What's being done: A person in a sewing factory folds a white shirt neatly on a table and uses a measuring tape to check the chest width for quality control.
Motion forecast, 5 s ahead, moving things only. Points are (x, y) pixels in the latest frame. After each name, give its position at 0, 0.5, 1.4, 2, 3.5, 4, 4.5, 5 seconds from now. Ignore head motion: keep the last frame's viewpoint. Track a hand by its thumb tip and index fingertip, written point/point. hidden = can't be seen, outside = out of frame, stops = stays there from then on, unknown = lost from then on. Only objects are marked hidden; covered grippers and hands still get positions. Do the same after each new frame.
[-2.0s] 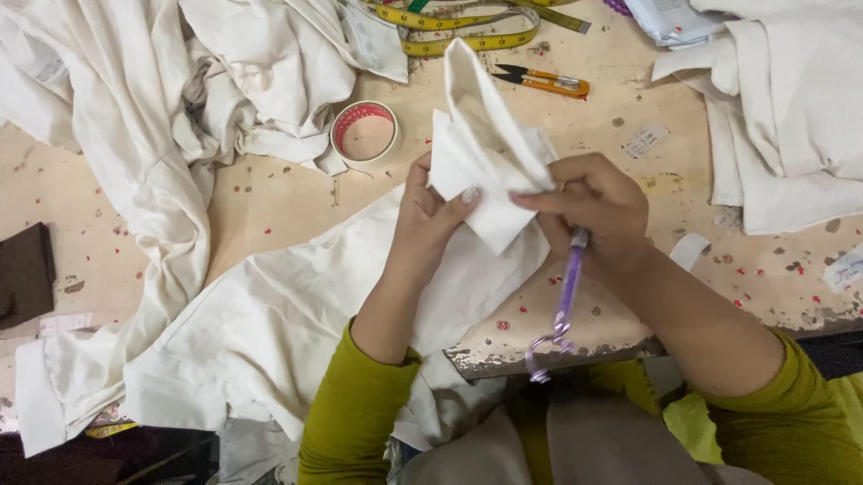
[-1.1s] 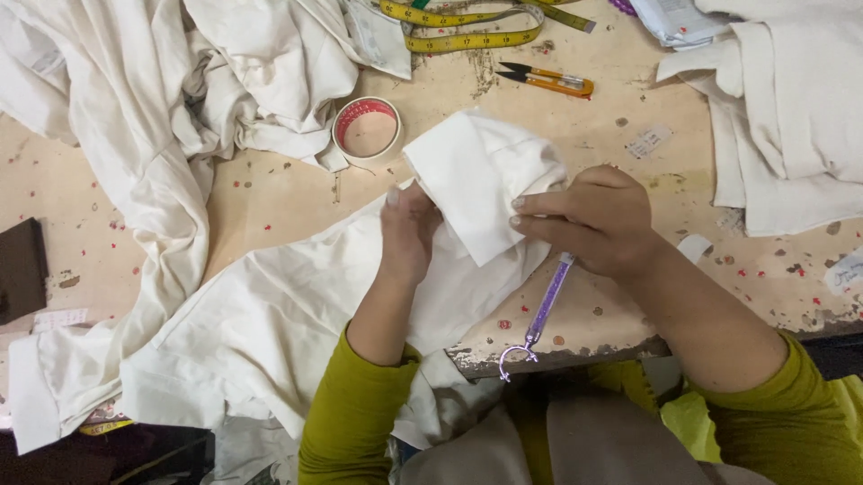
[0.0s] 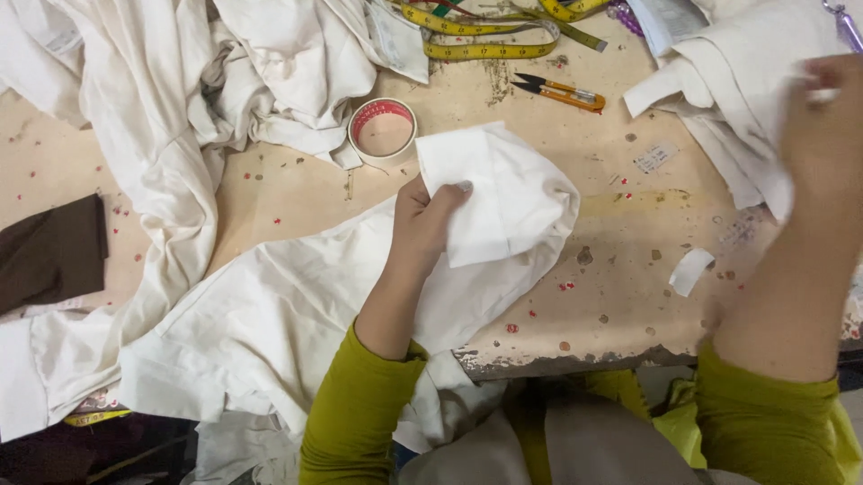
white long-sleeved shirt: (351, 276) (342, 280) (343, 273) (325, 284) (322, 275) (320, 276) (328, 275) (322, 280)
left hand: (461, 189)/(461, 198) (475, 209)/(478, 209) (474, 211)/(461, 168) (460, 204)/(447, 163) (428, 200)/(422, 197) (432, 229)/(450, 221) (434, 175)/(430, 169) (423, 178)/(422, 162)
right hand: (795, 86)/(792, 90) (504, 190)/(498, 162) (519, 102)/(528, 105) (521, 118)/(527, 115) (562, 121)/(586, 157) (507, 160)/(491, 156) (515, 119)/(512, 137) (521, 125)/(506, 157)

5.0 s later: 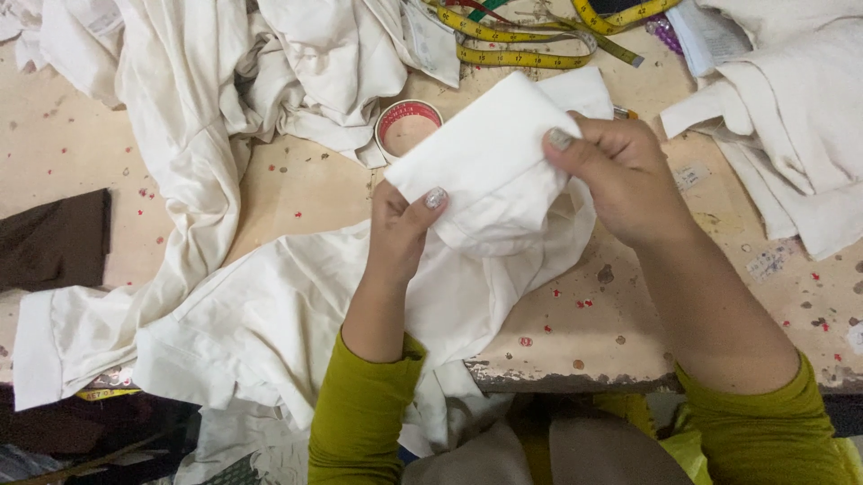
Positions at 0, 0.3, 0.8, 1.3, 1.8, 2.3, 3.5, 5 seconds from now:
white long-sleeved shirt: (340, 280) (340, 278) (320, 286) (313, 286) (316, 286) (326, 284) (329, 278) (340, 278)
small strip of white tape: hidden (701, 301) (701, 301) (701, 301) (706, 305) (475, 222) (472, 182) (467, 177)
left hand: (448, 185)/(448, 169) (427, 164)/(428, 142) (396, 164)/(408, 128) (397, 164)/(403, 128) (402, 164)/(416, 136) (425, 170)/(442, 149) (468, 191)/(456, 156) (462, 183)/(449, 161)
right hand: (553, 140)/(535, 171) (615, 128)/(608, 92) (707, 271)/(711, 257) (714, 235)/(717, 235) (737, 281)/(728, 275) (526, 225)/(535, 222) (479, 168)/(465, 89) (484, 176)/(473, 34)

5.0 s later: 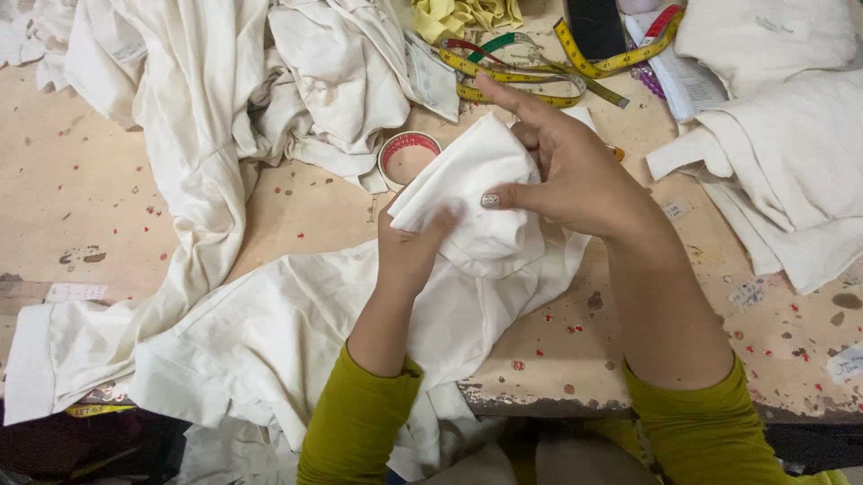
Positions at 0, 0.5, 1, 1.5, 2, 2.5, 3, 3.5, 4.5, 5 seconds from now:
white long-sleeved shirt: (345, 296) (344, 299) (344, 297) (341, 299) (342, 301) (340, 301) (336, 303) (335, 305) (324, 306) (343, 302)
small strip of white tape: (468, 205) (487, 207) (482, 201) (479, 202) (474, 201) (469, 209) (463, 203) (469, 196) (496, 263) (496, 263)
left hand: (463, 209)/(450, 189) (473, 218)/(459, 172) (465, 208)/(457, 207) (460, 204)/(450, 207) (442, 214)/(429, 223) (457, 208)/(445, 200) (447, 200)/(437, 207) (447, 205)/(425, 223) (440, 202)/(440, 205) (495, 264)/(489, 222)
right hand: (484, 203)/(476, 78) (500, 185)/(480, 91) (489, 189)/(481, 87) (485, 192)/(484, 76) (489, 183)/(477, 81) (475, 203)/(477, 78) (474, 197)/(476, 79) (483, 171)/(478, 82) (558, 164)/(564, 102) (691, 295)/(719, 293)

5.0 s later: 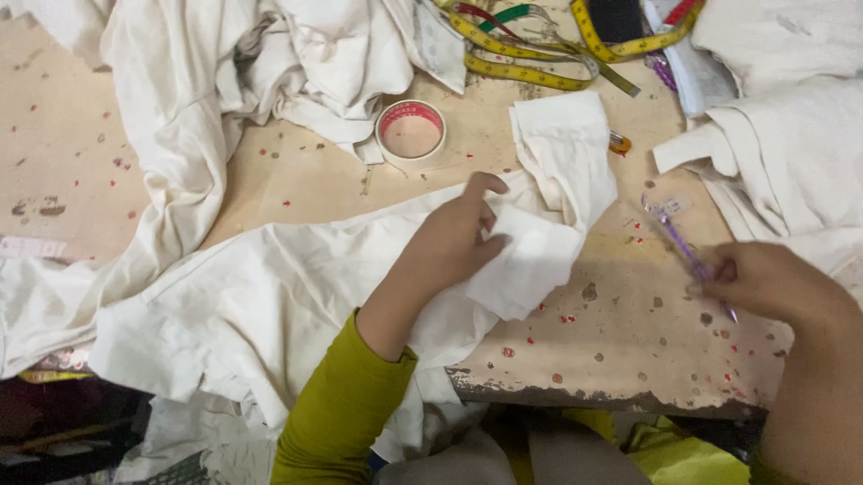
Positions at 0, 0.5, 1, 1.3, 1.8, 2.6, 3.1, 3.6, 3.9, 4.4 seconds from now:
white long-sleeved shirt: (337, 272) (360, 260) (359, 250) (360, 254) (360, 252) (360, 252) stops
purple pen with charm: (690, 259) (606, 216) (609, 206) (606, 209) (598, 227) (596, 230) (600, 230) (600, 232) (620, 217) (608, 217)
left hand: (501, 242)/(499, 198) (509, 270)/(515, 236) (509, 265)/(512, 238) (514, 265)/(512, 236) (509, 275)/(512, 232) stops
right hand: (691, 287)/(718, 287) (534, 216)/(553, 214) (525, 224)/(551, 224) (529, 216)/(552, 219) (511, 240)/(533, 250) (514, 237)/(533, 250) (517, 235)/(534, 248) (519, 233)/(538, 246) (523, 209)/(549, 213) (523, 234)/(542, 241)

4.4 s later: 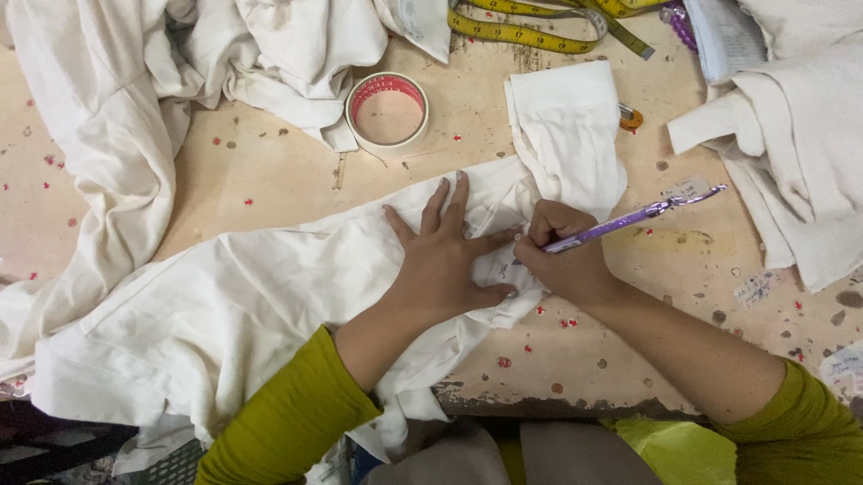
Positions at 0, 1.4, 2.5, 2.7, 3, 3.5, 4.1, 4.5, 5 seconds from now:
white long-sleeved shirt: (329, 275) (330, 275) (408, 314) (408, 314) (408, 314) (408, 314) (368, 273) (363, 269) (349, 318)
purple pen with charm: (620, 222) (612, 221) (705, 190) (781, 215) (705, 275) (631, 249) outside (696, 39) (708, 291)
masking tape roll with red core: (387, 113) (387, 113) (387, 113) (387, 113) (392, 128) (528, 187) (663, 36) (660, 38) (659, 49)
small strip of white tape: (502, 267) (502, 267) (502, 267) (502, 267) (502, 267) (502, 267) (502, 267) (502, 267) (512, 252)
left hand: (503, 294)/(509, 239) (502, 292)/(509, 238) (434, 202)/(430, 148) (394, 180)/(395, 134) (393, 182)/(400, 153) (492, 233)/(505, 228) (489, 253)/(488, 218) (492, 259)/(480, 219) (484, 262)/(484, 208)
right hand: (522, 239)/(544, 248) (530, 232)/(549, 243) (620, 156)/(628, 144) (719, 169)/(706, 166) (675, 254)/(684, 224) (604, 265)/(602, 213) (727, 23)/outside (743, 74)/(716, 72) (724, 264)/(678, 239)

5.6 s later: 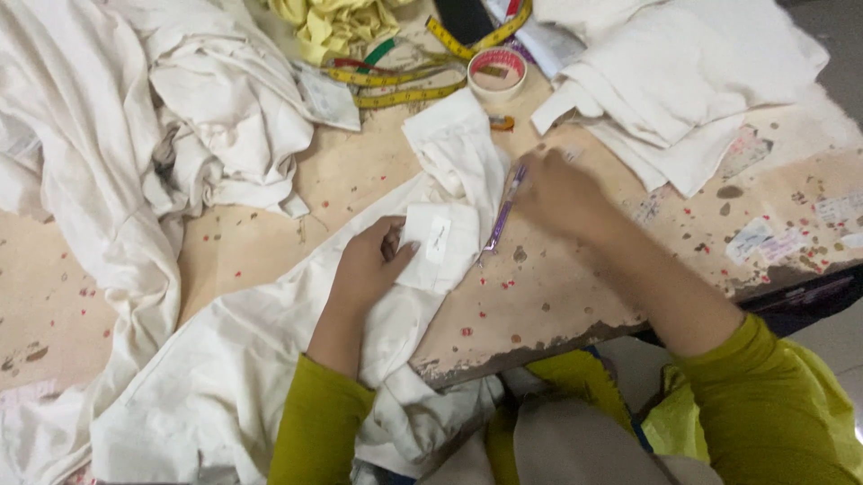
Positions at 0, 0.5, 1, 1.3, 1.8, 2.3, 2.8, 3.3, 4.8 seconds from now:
white long-sleeved shirt: (307, 317) (305, 300) (309, 288) (301, 291) (299, 277) (285, 296) (304, 289) (309, 275) (281, 279)
purple pen with charm: (504, 210) (533, 182) (538, 146) (520, 123) (521, 86) (525, 78) stops
small strip of white tape: (437, 240) (437, 240) (436, 240) (438, 243) (438, 238) (414, 224) hidden hidden (432, 248)
left hand: (410, 245)/(403, 224) (409, 243)/(403, 223) (409, 242)/(403, 221) (406, 244)/(402, 223) (404, 244)/(403, 220) (375, 222)/(371, 201) (411, 224)/(408, 220) (396, 229)/(395, 228) (371, 230)/(384, 253)
right hand: (519, 193)/(514, 160) (525, 167)/(532, 148) (530, 118)/(536, 114) (523, 113)/(533, 97) (535, 90)/(536, 88) (468, 142)/(474, 121) (481, 210)/(458, 204) (471, 206)/(460, 184) (484, 219)/(487, 234)

